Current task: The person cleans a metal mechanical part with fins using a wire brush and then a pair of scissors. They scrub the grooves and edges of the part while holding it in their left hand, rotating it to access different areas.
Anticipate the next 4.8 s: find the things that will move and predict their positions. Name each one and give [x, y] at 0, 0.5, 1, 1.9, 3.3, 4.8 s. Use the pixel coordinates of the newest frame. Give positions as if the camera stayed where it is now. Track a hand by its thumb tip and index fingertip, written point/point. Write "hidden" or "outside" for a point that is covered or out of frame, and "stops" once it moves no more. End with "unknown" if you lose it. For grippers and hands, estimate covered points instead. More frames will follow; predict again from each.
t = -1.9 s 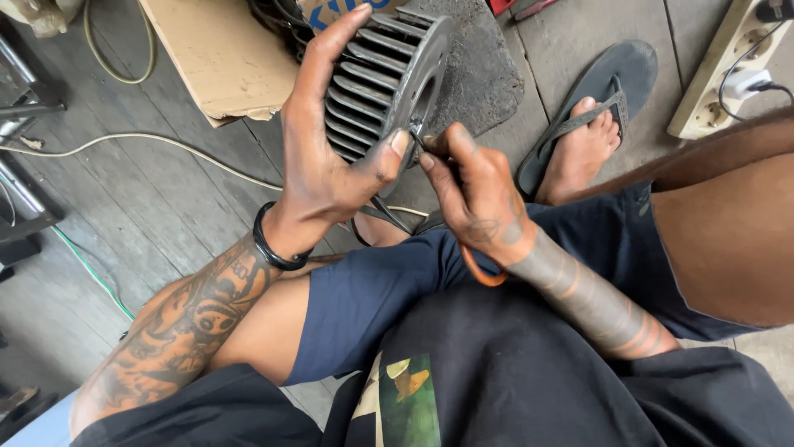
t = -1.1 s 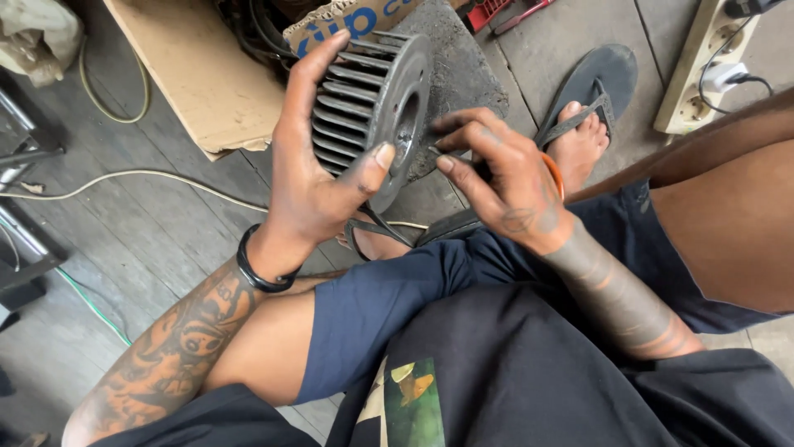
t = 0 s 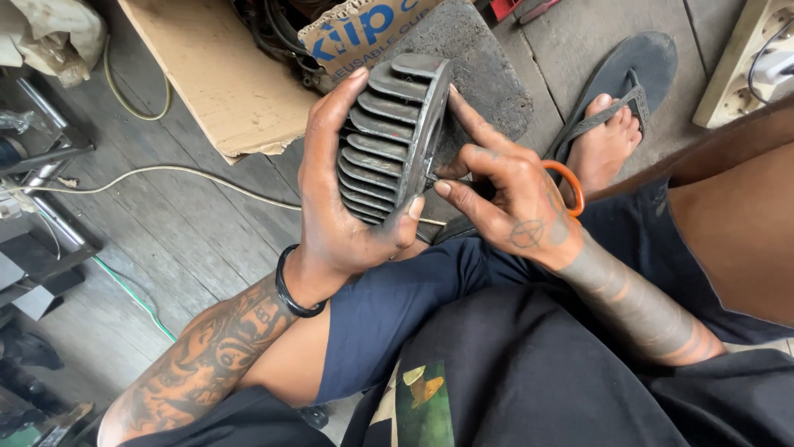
round finned metal part: [393, 137] [393, 143] [399, 144] [396, 147] stops
orange-handled scissors: [506, 187] [504, 186] [510, 182] [520, 188] [531, 183] [535, 187]
left hand: [421, 205]/[361, 78] [417, 209]/[357, 82] [423, 208]/[363, 85] [418, 207]/[360, 87] [429, 211]/[369, 100] [421, 206]/[371, 99]
right hand: [446, 192]/[459, 190] [441, 184]/[467, 190] [446, 180]/[466, 182] [446, 182]/[460, 173] [448, 177]/[457, 167] [454, 177]/[457, 165]

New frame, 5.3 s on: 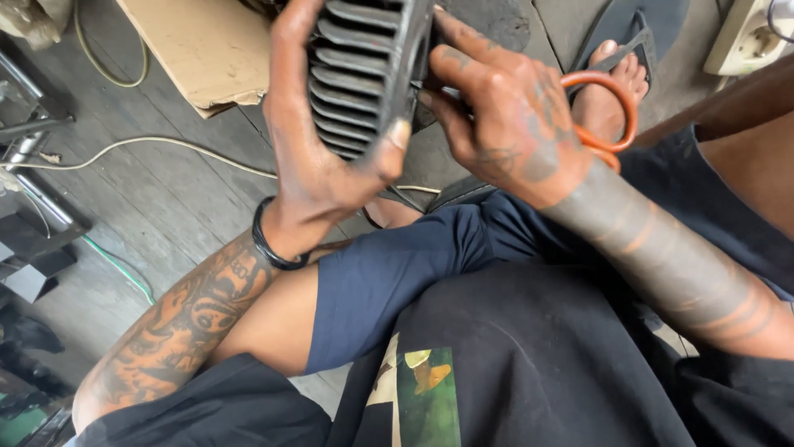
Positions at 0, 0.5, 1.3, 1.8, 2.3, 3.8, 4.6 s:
round finned metal part: [368, 65] [340, 81] [325, 76] [352, 76] [380, 84] [377, 94] [374, 102]
orange-handled scissors: [533, 109] [524, 185] [475, 224] [469, 133] [471, 136] hidden hidden
left hand: [404, 129]/outside [385, 143]/[304, 0] [374, 144]/outside [391, 161]/outside [406, 179]/[348, 10] [419, 168]/[344, 20] [423, 168]/[344, 37]
right hand: [439, 101]/[423, 70] [493, 119]/[486, 115] [471, 156]/[457, 161] [443, 128]/[449, 119] [435, 122]/[443, 119] [432, 128]/[432, 122] [429, 138]/[413, 116]

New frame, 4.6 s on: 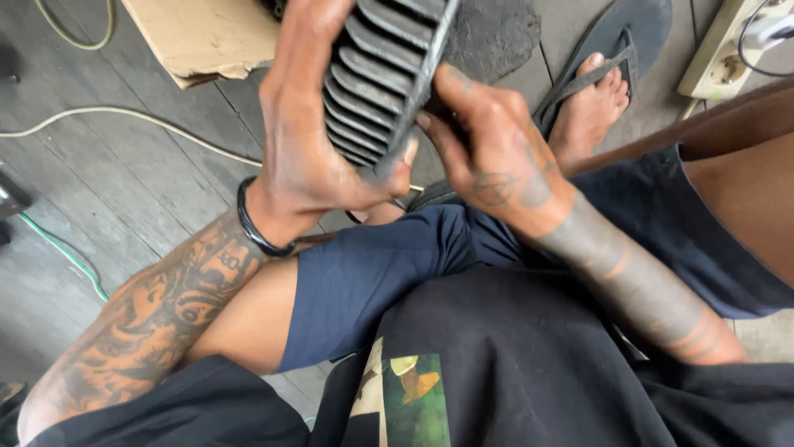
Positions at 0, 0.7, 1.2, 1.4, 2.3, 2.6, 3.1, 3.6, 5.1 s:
round finned metal part: [387, 75] [385, 87] [382, 67] [381, 78] [382, 88] [383, 78] [381, 79] [381, 85] [339, 104]
orange-handled scissors: hidden hidden hidden hidden hidden [465, 138] [467, 131] [470, 129] [519, 181]
left hand: [430, 154]/outside [422, 150]/[365, 16] [417, 137]/outside [424, 145]/[357, 0] [414, 147]/[355, 7] [412, 150]/outside [408, 151]/outside [412, 150]/[347, 7] [337, 180]/[291, 30]
right hand: [432, 126]/[419, 99] [441, 116]/[445, 107] [438, 112]/[441, 99] [438, 124]/[442, 115] [432, 119]/[445, 112] [430, 121]/[436, 113] [430, 119]/[445, 120] [436, 111]/[443, 89] [524, 113]/[540, 107]

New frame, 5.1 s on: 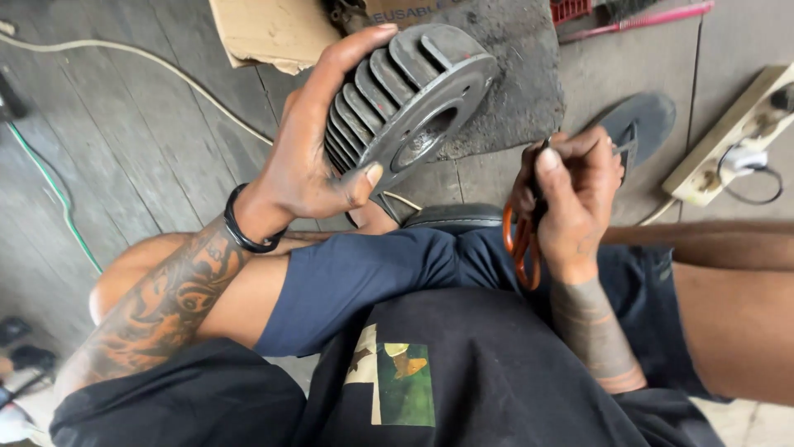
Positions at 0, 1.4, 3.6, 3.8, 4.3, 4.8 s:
round finned metal part: [407, 109] [339, 114] [400, 100] [424, 97] [436, 101] [437, 109]
orange-handled scissors: [528, 217] [526, 205] outside [586, 190] [549, 205] [559, 183]
left hand: [385, 174]/[385, 35] [327, 153]/[285, 65] [407, 186]/[383, 7] [413, 188]/[414, 3] [422, 199]/[413, 16] [429, 213]/[413, 41]
right hand: [548, 160]/[563, 159] [577, 143]/[581, 152] outside [543, 178]/[546, 143] [504, 176]/[494, 159] [515, 160]/[516, 145]

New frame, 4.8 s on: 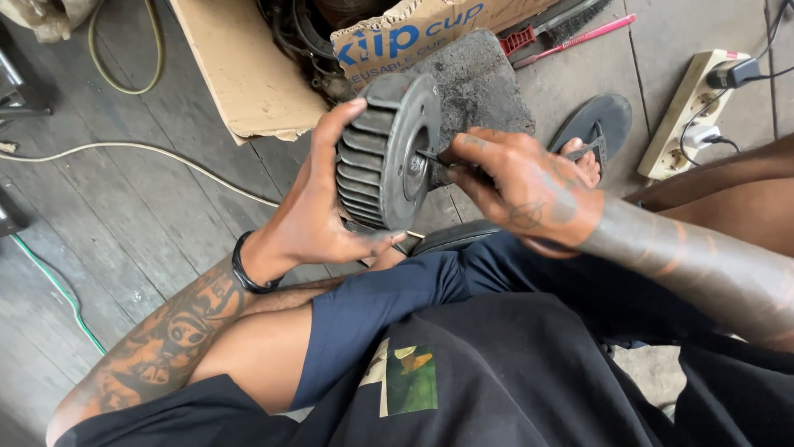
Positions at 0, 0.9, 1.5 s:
orange-handled scissors: [496, 194] [506, 212] [506, 195]

